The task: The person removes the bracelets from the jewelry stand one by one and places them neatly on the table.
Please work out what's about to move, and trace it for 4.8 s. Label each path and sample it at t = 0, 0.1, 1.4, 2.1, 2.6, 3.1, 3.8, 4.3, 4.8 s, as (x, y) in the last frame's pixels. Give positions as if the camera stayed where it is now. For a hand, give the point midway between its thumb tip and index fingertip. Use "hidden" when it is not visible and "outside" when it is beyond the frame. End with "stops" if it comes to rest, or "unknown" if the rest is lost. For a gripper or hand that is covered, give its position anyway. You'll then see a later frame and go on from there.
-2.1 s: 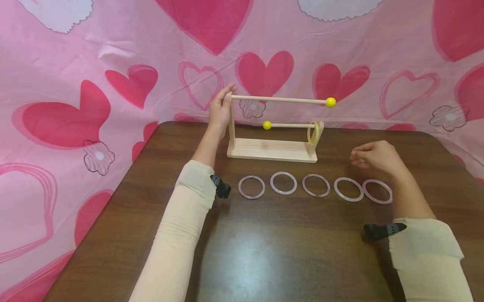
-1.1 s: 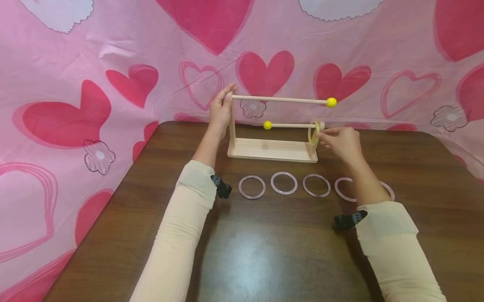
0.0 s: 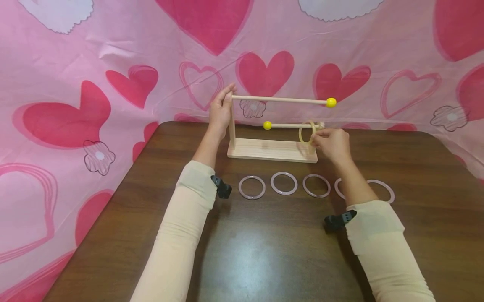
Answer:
yellow bangle bracelet: (307, 133) (306, 133) (287, 130) (274, 129) (270, 131) (267, 137) (278, 146) (292, 149) (303, 151)
right hand: (315, 135) (313, 135) (295, 133) (282, 132) (278, 134) (278, 139) (291, 146) (306, 148) (317, 150)

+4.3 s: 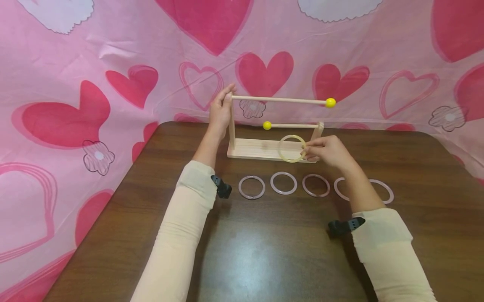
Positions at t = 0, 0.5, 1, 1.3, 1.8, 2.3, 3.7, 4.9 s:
yellow bangle bracelet: (292, 148) (302, 151) (311, 154) (317, 155) (330, 159) (350, 163) (402, 183) (416, 194)
right hand: (306, 148) (316, 150) (326, 153) (330, 156) (343, 161) (367, 166) (427, 187) (438, 201)

